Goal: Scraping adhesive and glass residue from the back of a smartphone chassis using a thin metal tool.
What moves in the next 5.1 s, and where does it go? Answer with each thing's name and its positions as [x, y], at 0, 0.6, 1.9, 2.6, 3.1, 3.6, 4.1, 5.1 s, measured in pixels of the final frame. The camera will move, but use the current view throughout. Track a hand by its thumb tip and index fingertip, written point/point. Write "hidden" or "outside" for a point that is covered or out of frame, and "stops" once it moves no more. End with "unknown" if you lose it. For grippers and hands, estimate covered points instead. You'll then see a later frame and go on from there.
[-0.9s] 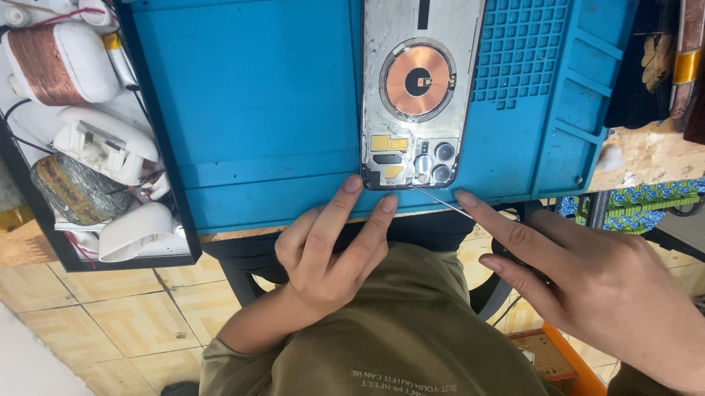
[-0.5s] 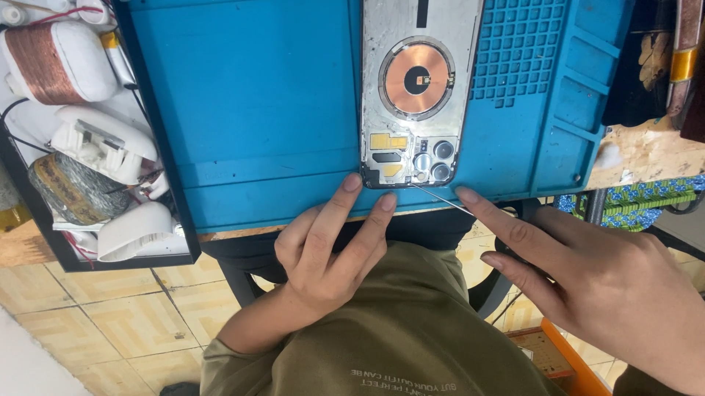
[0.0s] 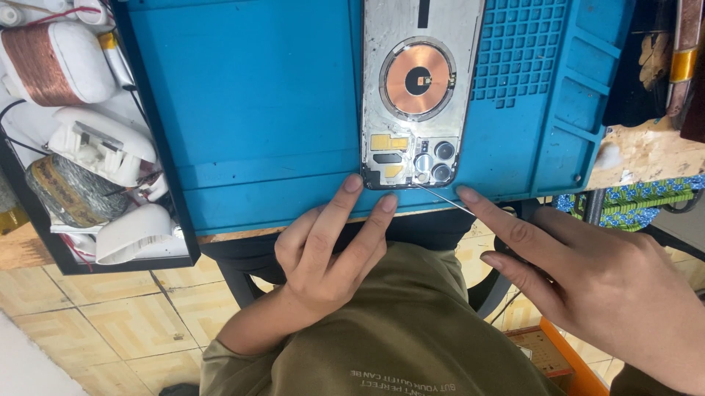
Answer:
thin metal scraping tool with black handle: [469, 212] [463, 213] [476, 206] [464, 217] [461, 225] [464, 228] [470, 217] [461, 229]
left hand: [375, 213]/[386, 204] [377, 212]/[388, 201] [410, 229]/[403, 197] stops
right hand: [499, 268]/[472, 201] [488, 271]/[461, 199] [508, 263]/[480, 194] [483, 276]/[465, 207] [460, 275]/[463, 211] [464, 277]/[462, 209] [481, 273]/[466, 196] [471, 277]/[459, 209]

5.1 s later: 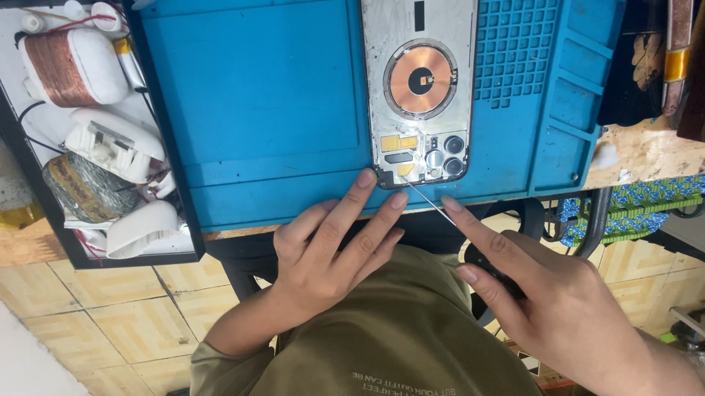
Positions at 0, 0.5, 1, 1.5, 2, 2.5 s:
right hand: [465, 274]/[452, 206] [471, 271]/[463, 204] [476, 276]/[460, 206] [479, 273]/[449, 207] [477, 279]/[449, 207] [453, 274]/[435, 203]

